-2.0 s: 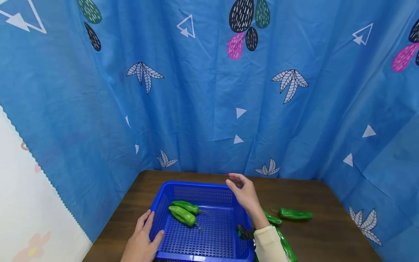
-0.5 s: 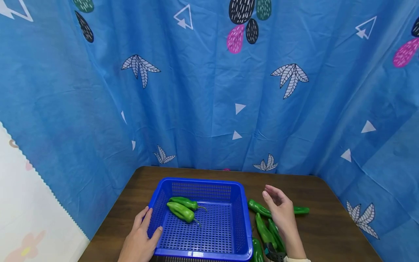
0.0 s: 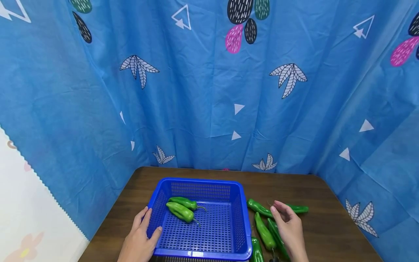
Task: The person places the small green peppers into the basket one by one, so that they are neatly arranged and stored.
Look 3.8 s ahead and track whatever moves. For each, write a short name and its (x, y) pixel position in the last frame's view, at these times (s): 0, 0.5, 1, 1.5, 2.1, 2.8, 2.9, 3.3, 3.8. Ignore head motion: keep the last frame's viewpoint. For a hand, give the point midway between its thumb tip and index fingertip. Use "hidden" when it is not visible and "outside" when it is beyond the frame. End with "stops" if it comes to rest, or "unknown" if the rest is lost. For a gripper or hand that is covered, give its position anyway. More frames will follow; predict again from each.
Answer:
right hand: (275, 204) (285, 220) (288, 230) (288, 235) (282, 236) (281, 237) (281, 237) (282, 236) (284, 235)

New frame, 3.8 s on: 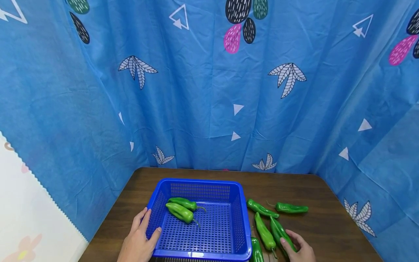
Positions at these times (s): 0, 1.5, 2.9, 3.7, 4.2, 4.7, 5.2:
dark green pepper: (281, 235) (274, 211) (234, 191) (213, 188) (205, 188) (196, 189) (190, 194)
right hand: (284, 236) (278, 211) (235, 190) (214, 189) (206, 188) (196, 189) (190, 195)

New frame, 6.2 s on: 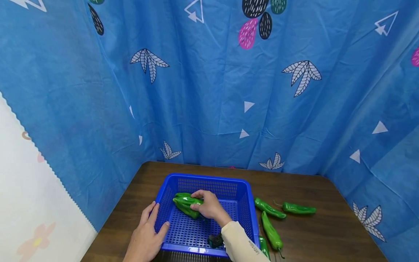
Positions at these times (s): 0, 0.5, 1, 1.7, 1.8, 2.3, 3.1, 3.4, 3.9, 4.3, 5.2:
right hand: (189, 204) (188, 204) (188, 204) (189, 195) (189, 192) (202, 182) (242, 185) (258, 186) (275, 196) (282, 207) (279, 225)

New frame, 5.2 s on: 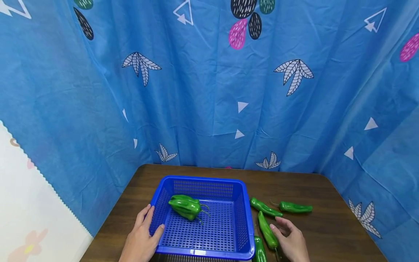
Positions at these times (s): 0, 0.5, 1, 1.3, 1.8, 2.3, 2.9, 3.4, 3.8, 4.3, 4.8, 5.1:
light green pepper: (268, 232) (268, 232) (267, 231) (265, 231) (264, 231) (263, 232) (263, 232) (267, 230) (270, 224) (269, 216) (263, 208) (259, 204)
right hand: (275, 225) (271, 228) (268, 230) (267, 231) (267, 232) (266, 233) (266, 233) (270, 230) (273, 224) (272, 216) (266, 207) (262, 203)

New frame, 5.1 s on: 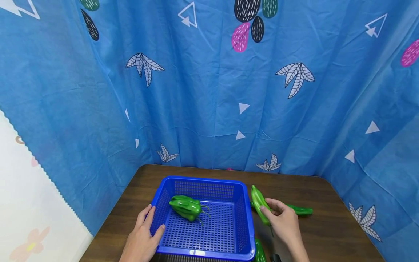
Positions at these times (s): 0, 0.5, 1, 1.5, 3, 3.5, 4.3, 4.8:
light green pepper: (261, 205) (251, 198) (241, 195) (230, 194) (201, 201) (195, 202) (191, 208) (191, 212)
right hand: (263, 204) (253, 197) (243, 194) (232, 194) (202, 200) (195, 202) (191, 209) (191, 213)

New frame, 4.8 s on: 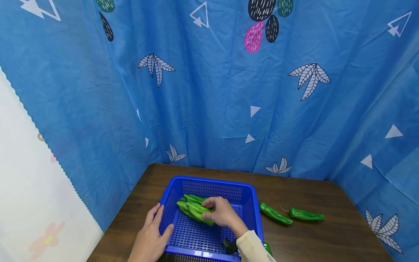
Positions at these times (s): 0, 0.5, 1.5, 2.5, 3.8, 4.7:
light green pepper: (200, 213) (201, 220) (202, 232) stops
right hand: (200, 214) (201, 222) (202, 226) (200, 216) (225, 195) (272, 188)

